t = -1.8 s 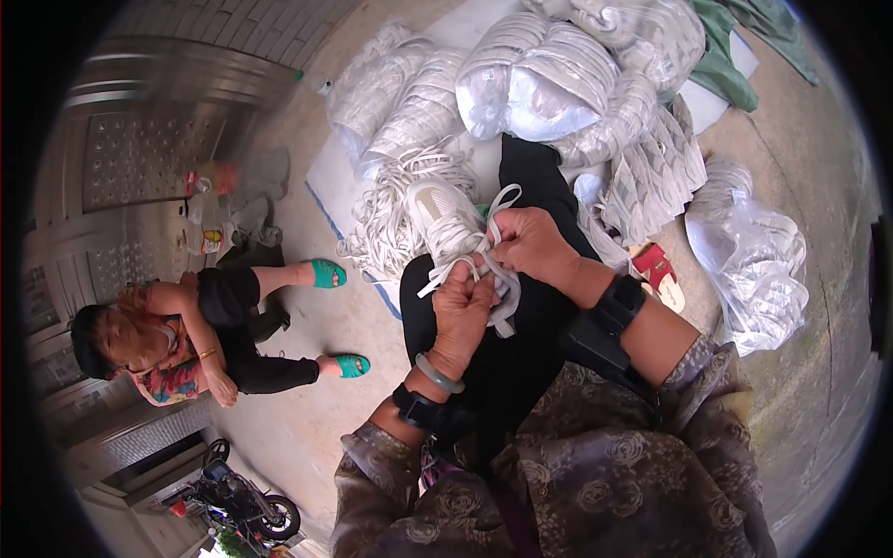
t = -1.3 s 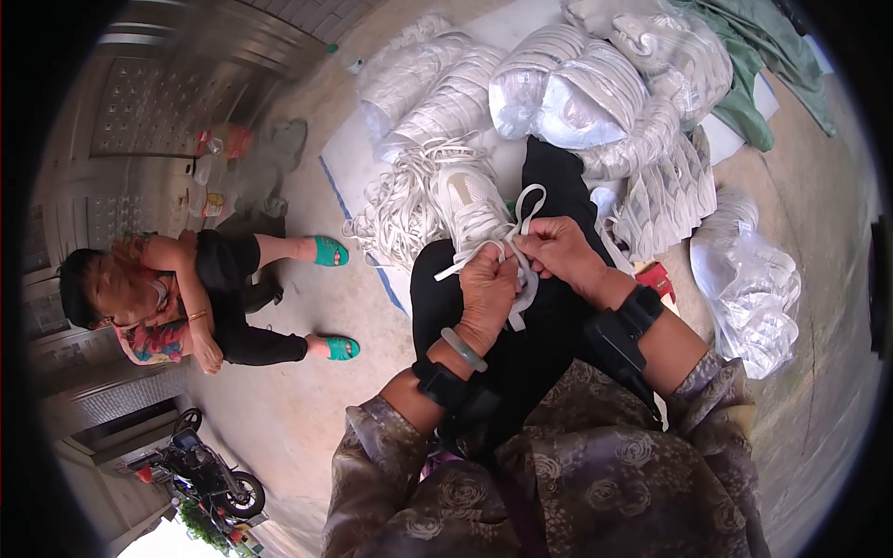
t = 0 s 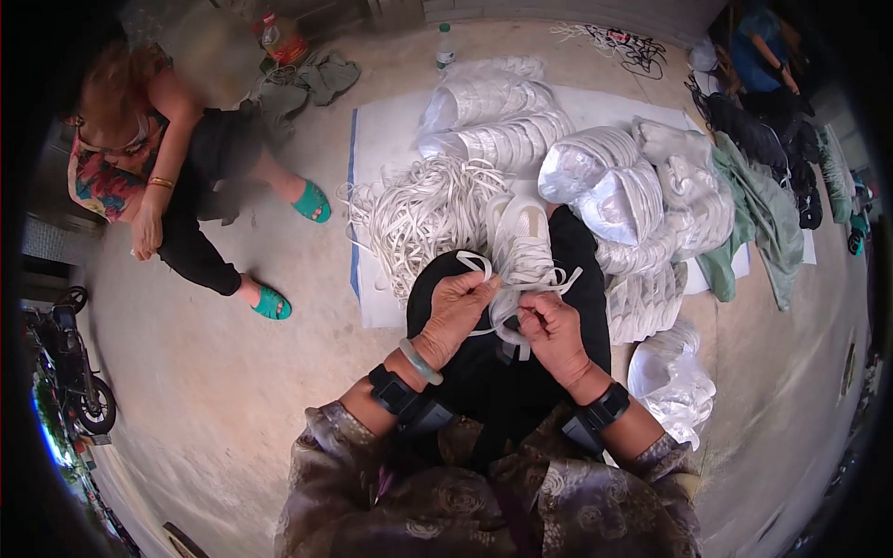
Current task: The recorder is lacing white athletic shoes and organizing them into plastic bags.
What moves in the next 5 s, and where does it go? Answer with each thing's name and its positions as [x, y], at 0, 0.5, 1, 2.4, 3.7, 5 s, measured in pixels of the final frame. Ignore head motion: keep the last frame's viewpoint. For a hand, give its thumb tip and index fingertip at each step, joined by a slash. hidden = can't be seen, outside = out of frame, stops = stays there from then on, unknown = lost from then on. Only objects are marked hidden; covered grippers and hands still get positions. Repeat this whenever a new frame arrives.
laced white shoe upper: [525, 258] [527, 259] [525, 254] [526, 280] [524, 275] [577, 263]
left hand: [495, 283]/[500, 283] [509, 287]/[513, 281] [504, 282]/[508, 273] [415, 281]/[415, 277] [505, 276]/[496, 285] [433, 269]/[434, 271]
right hand: [525, 314]/[525, 306] [526, 306]/[517, 304] [523, 302]/[512, 297] [578, 293]/[575, 293] [549, 282]/[553, 290] [596, 293]/[589, 290]

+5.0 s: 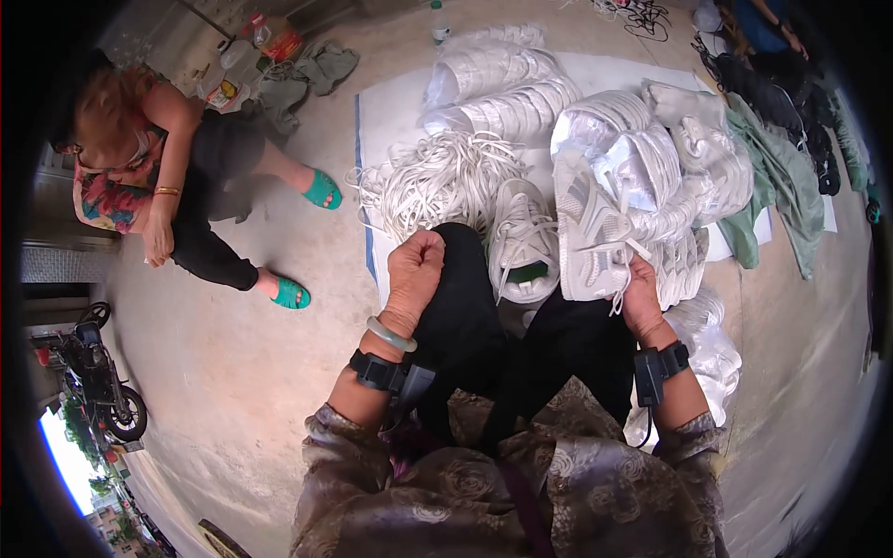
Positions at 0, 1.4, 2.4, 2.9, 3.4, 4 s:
laced white shoe upper: [592, 230] [507, 227] [752, 270] [693, 248] [699, 258] [699, 258]
laced white shoe upper: [523, 243] [478, 203] [747, 261] [682, 249] [686, 259] [686, 259]
clear plastic bag of shoe uppers: [705, 353] [705, 353] [705, 353] [705, 353] [705, 353] [703, 374]
left hand: [442, 245]/[444, 248] [449, 238]/[468, 233] [651, 333]/[649, 294] [659, 340]/[655, 307] [648, 331]/[648, 306] [640, 314]/[643, 300]
right hand: [613, 261]/[606, 259] [515, 293]/[567, 235] [728, 271]/[729, 279] [683, 267]/[686, 260] [671, 287]/[687, 280] [672, 376]/[675, 379]

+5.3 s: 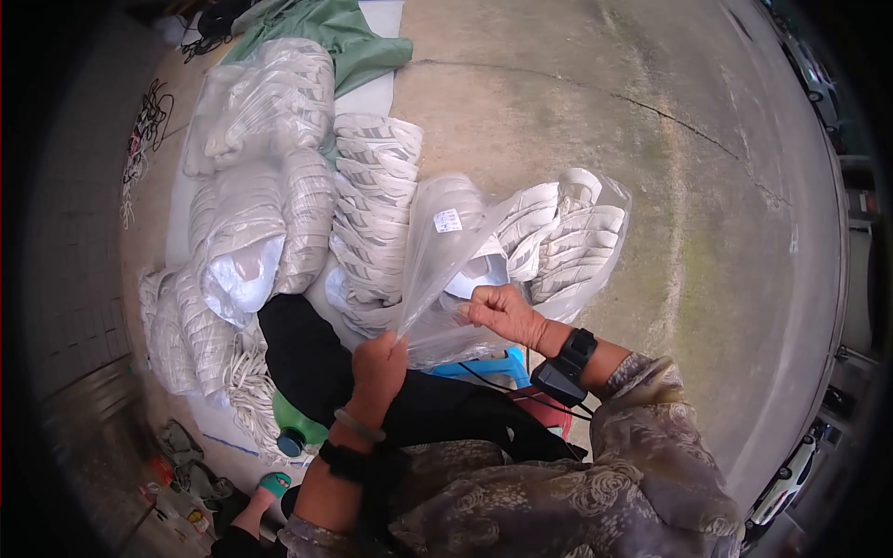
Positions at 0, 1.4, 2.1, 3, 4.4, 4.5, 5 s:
clear plastic bag of shoe uppers: [523, 258] [515, 241] [501, 229] [497, 226] [541, 262] [544, 265] [551, 265]
nested stack of unlaced white shoe uppers: [455, 234] [449, 232] [462, 227] [459, 231] [477, 298] [482, 300] [505, 300]
left hand: [403, 339]/[397, 351] [401, 329]/[402, 341] [416, 323]/[413, 335] [422, 322]/[420, 332] [499, 324]/[470, 298] [504, 323]/[482, 305] [518, 337]/[525, 318]
right hand: [466, 313]/[479, 318] [461, 223]/[467, 190] [449, 196]/[451, 185] [443, 187]/[440, 187] [506, 321]/[492, 289] [509, 329]/[494, 297] [541, 319]/[527, 279]

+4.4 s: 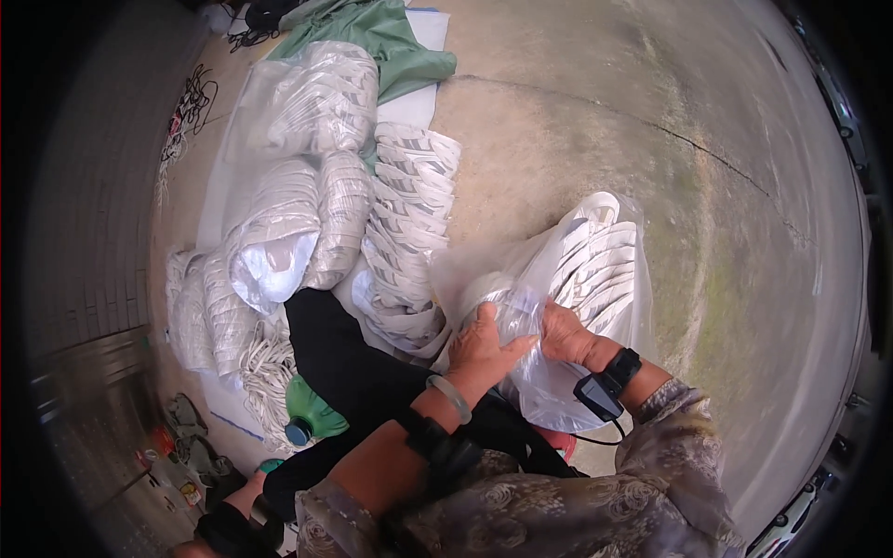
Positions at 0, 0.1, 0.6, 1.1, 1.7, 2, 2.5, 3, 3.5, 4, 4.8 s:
clear plastic bag of shoe uppers: [565, 286] [565, 290] [570, 289] [532, 303] [300, 551] stops
nested stack of unlaced white shoe uppers: [500, 314] [504, 317] [527, 319] [617, 305] [342, 354] [285, 495] [262, 501] [285, 440] [268, 440] [290, 446] [288, 437]
left hand: [517, 341]/[492, 313] [523, 341]/[503, 322] [534, 356]/[543, 339] [508, 348]/[507, 328] [307, 398]/[396, 383] [248, 517]/[271, 467] [254, 555]/[235, 516] [260, 471]/[268, 442] [240, 452]/[237, 429] [324, 465]/[275, 456] [269, 433]/[269, 431]
right hand: [525, 340]/[515, 307] [527, 348]/[516, 315] [559, 341]/[549, 300] [649, 305]/[668, 266] [410, 427]/[375, 372] [355, 528]/outside [330, 520]/[302, 520] [318, 460]/[276, 422] [255, 436]/[246, 400] [332, 464]/[295, 425] [335, 471]/[292, 431]

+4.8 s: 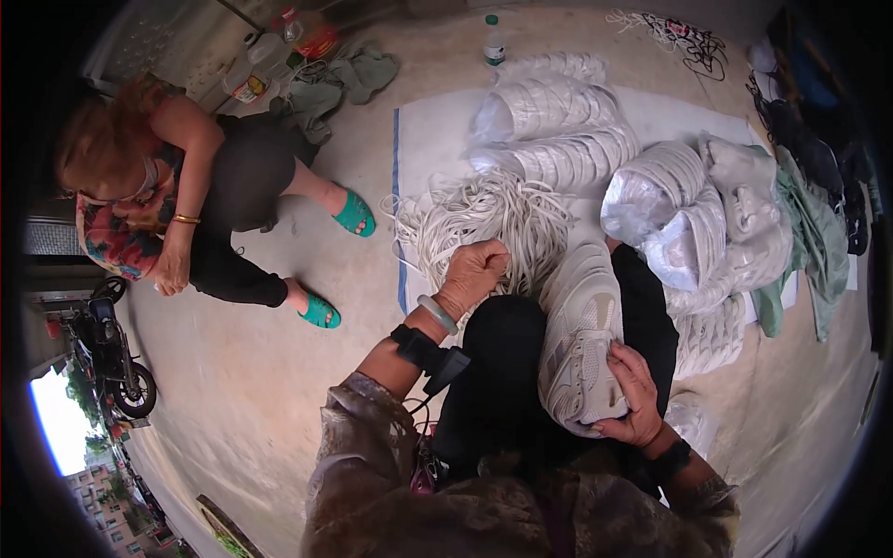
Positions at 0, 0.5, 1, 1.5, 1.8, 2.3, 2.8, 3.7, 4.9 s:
nested stack of unlaced white shoe uppers: [582, 342] [588, 332] [586, 353] [620, 405] stops
flat white shoelace: hidden [477, 248] [588, 291] [699, 371] [663, 335] [705, 343] [710, 382] [614, 362] [619, 365]
left hand: [507, 263]/[506, 261] [493, 260]/[486, 257] [587, 298]/[580, 298] [611, 403]/[609, 400] [584, 368]/[582, 373] [605, 367]/[602, 372] [703, 408]/[689, 407] [582, 367]/[584, 362] [567, 376]/[565, 375]
right hand: [594, 427]/[612, 361] [598, 432]/[615, 361] [626, 408]/[627, 339] [780, 363]/[765, 361] [771, 314]/[781, 294] [796, 328]/[782, 342] [717, 364]/[696, 355] [639, 357]/[651, 337] [668, 351]/[672, 350]

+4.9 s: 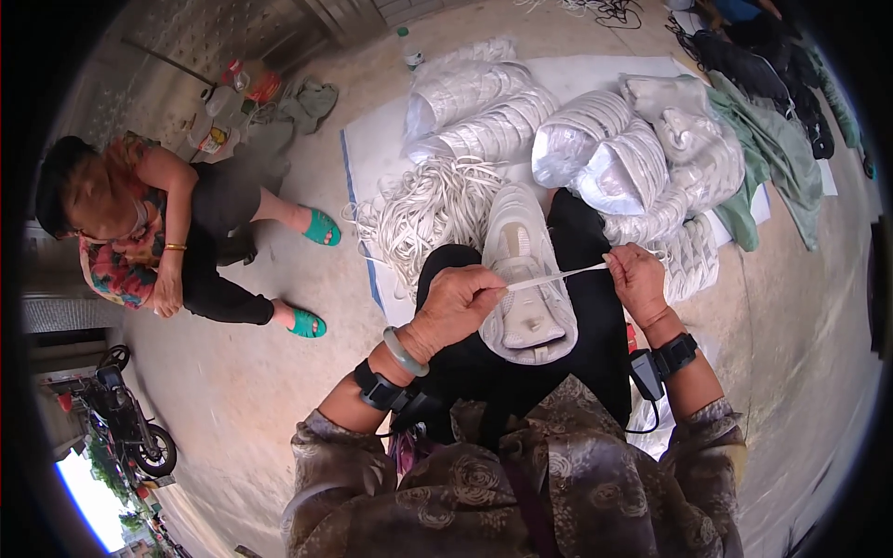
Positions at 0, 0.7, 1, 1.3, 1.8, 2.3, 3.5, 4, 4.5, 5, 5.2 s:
flat white shoelace: [554, 276] [520, 262] [518, 263] [520, 263] [518, 267] [521, 271] [516, 273] [523, 272] [524, 277] [527, 277] [527, 270]
left hand: [501, 294]/[499, 294] [506, 274]/[499, 263] [509, 274]/[498, 263] [511, 272]/[501, 264] [519, 285]/[503, 264] [523, 293]/[508, 261] [509, 284]/[507, 270] [512, 279]/[508, 265] [513, 288]/[512, 275] [514, 285]/[515, 275] [515, 272]/[510, 271]
right hand: [605, 256]/[610, 255] [547, 268]/[542, 264] [544, 268]/[540, 264] [542, 268]/[543, 265] [543, 266]/[546, 265] [542, 269]/[543, 270] [535, 277]/[531, 261] [545, 268]/[543, 260] [543, 274]/[536, 269] stops

